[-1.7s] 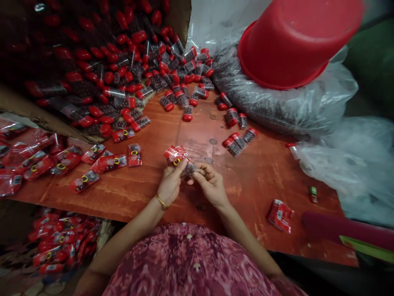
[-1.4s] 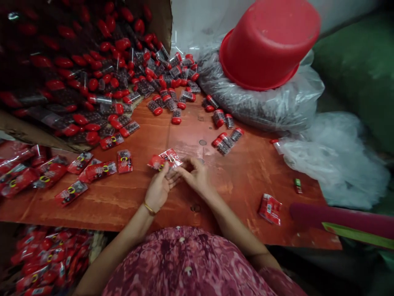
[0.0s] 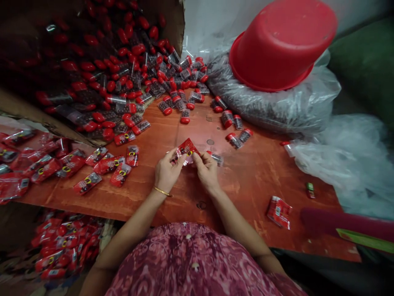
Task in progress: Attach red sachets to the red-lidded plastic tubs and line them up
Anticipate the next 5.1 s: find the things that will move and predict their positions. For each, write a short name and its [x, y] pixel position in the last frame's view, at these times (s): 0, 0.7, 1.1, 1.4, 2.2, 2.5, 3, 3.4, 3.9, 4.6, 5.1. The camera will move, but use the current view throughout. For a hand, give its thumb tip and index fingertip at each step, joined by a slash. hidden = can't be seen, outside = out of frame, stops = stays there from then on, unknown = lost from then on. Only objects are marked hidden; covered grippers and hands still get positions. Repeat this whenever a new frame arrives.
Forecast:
red-lidded plastic tub: [216, 159] [209, 159] [213, 162] [204, 175] [200, 175] [201, 172] [199, 170] [194, 169] [191, 163] [145, 154] [119, 166]
red sachet: [187, 149] [185, 156] [187, 156] [189, 157] [188, 157] [189, 155] [183, 159] [183, 159] [185, 155] [144, 154] [119, 166]
red-lidded plastic tub: [233, 141] [233, 141] [233, 141] [233, 141] [233, 141] [233, 141] [233, 141] [233, 141] [233, 141] [233, 141] [215, 148]
red-lidded plastic tub: [245, 136] [245, 136] [245, 136] [245, 136] [245, 136] [245, 136] [245, 136] [245, 136] [245, 136] [245, 136] [229, 139]
red-lidded plastic tub: [228, 119] [228, 119] [228, 119] [228, 119] [228, 119] [228, 119] [228, 119] [228, 119] [228, 119] [228, 119] [216, 130]
left hand: [187, 156]/[185, 154] [185, 152]/[183, 156] [186, 150]/[185, 156] [189, 154]/[187, 158] [188, 154]/[189, 158] [196, 161]/[192, 156] [200, 164]/[193, 162] [198, 164]/[193, 163] [198, 158]/[195, 161] [155, 150]/[158, 154] [180, 157]/[179, 151]
right hand: [193, 153]/[191, 158] [201, 162]/[203, 153] [220, 167]/[214, 163] [213, 173]/[208, 180] [209, 172]/[205, 180] [211, 171]/[204, 175] [207, 170]/[199, 171] [202, 169]/[196, 173] [199, 164]/[194, 164] [212, 138]/[214, 138] [205, 150]/[207, 138]

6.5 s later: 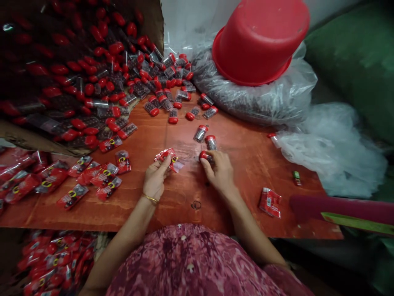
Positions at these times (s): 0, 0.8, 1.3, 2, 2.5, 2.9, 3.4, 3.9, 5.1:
red-lidded plastic tub: [206, 158] [199, 177] [197, 176] [186, 168] [175, 163] [174, 162] [171, 161] [177, 161] [203, 166]
red sachet: [172, 161] [181, 166] [183, 169] [173, 158] [166, 154] [169, 155] [166, 153] [175, 154] [203, 166]
left hand: [174, 155]/[174, 158] [179, 158]/[179, 160] [179, 160]/[179, 161] [186, 161]/[185, 163] [182, 160]/[181, 161] [184, 161]/[185, 162] [183, 162]/[185, 157] [188, 160]/[189, 166] [199, 172]/[200, 163]
right hand: [201, 160]/[202, 155] [201, 178]/[203, 174] [197, 177]/[199, 174] [186, 169]/[189, 168] [179, 168]/[183, 165] [178, 170]/[182, 168] [182, 167]/[180, 168] [186, 168]/[184, 169] [205, 169]/[203, 173]

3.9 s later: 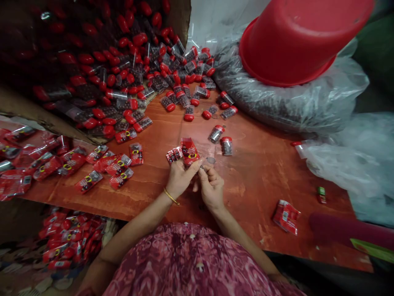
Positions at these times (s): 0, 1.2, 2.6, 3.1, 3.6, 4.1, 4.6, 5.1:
red-lidded plastic tub: [192, 160] [217, 168] [219, 175] [213, 163] [210, 161] [212, 161] [203, 165] [201, 183]
red sachet: [190, 151] [217, 167] [219, 175] [213, 162] [210, 159] [212, 159] [202, 159] [200, 160]
left hand: [204, 160]/[203, 166] [212, 173]/[214, 163] [209, 172]/[215, 159] [203, 173]/[210, 158] [206, 168]/[208, 162] [207, 171]/[210, 166] [199, 154]/[196, 168] [196, 152]/[194, 160]
right hand: [201, 167]/[197, 168] [219, 171]/[217, 174] [213, 178]/[213, 168] [204, 169]/[205, 170] [204, 170]/[204, 168] [209, 169]/[208, 167] [200, 174]/[197, 173] [197, 183]/[193, 181]

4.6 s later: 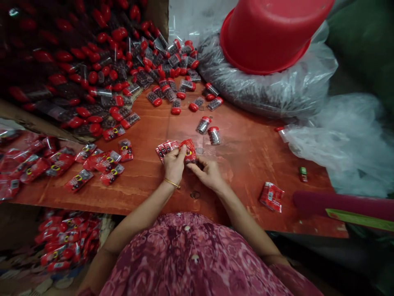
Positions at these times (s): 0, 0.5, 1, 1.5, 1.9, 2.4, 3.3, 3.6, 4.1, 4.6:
red-lidded plastic tub: [190, 156] [188, 172] [204, 155] [210, 148] [211, 155] [205, 157] [206, 154] [204, 156] [207, 167] [204, 166]
red sachet: [188, 150] [186, 151] [180, 145] [187, 161] [186, 160] [186, 164] [176, 158] [177, 159] [183, 158] [185, 157]
left hand: [185, 145]/[184, 160] [182, 144]/[181, 151] [187, 148]/[183, 147] [191, 161]/[191, 167] [191, 161]/[193, 159] [190, 160]/[190, 163] [178, 156]/[177, 157] [179, 157]/[177, 158] [183, 155]/[182, 158] [184, 153]/[183, 158]
right hand: [187, 165]/[186, 164] [184, 173]/[181, 171] [202, 156]/[206, 153] [212, 150]/[215, 146] [211, 157]/[214, 153] [204, 160]/[208, 151] [203, 159]/[211, 145] [198, 162]/[207, 144] [202, 168]/[204, 159] [201, 169]/[202, 157]

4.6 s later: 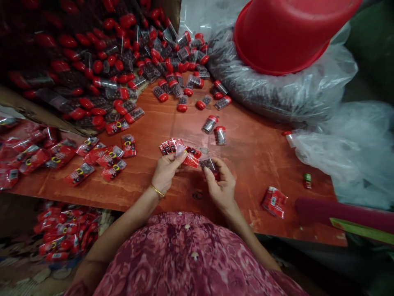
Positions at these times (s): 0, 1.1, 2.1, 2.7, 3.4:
red-lidded plastic tub: [209, 167] [215, 172] [200, 165] [183, 162] [142, 164]
red sachet: [191, 157] [194, 158] [187, 156] [179, 155] [139, 161]
left hand: [191, 153]/[189, 157] [190, 153]/[191, 156] [197, 157]/[191, 155] [189, 161]/[188, 161] [149, 163]/[145, 171]
right hand: [206, 170]/[208, 158] [211, 174]/[212, 162] [198, 171]/[202, 162] [190, 167]/[186, 161] unknown

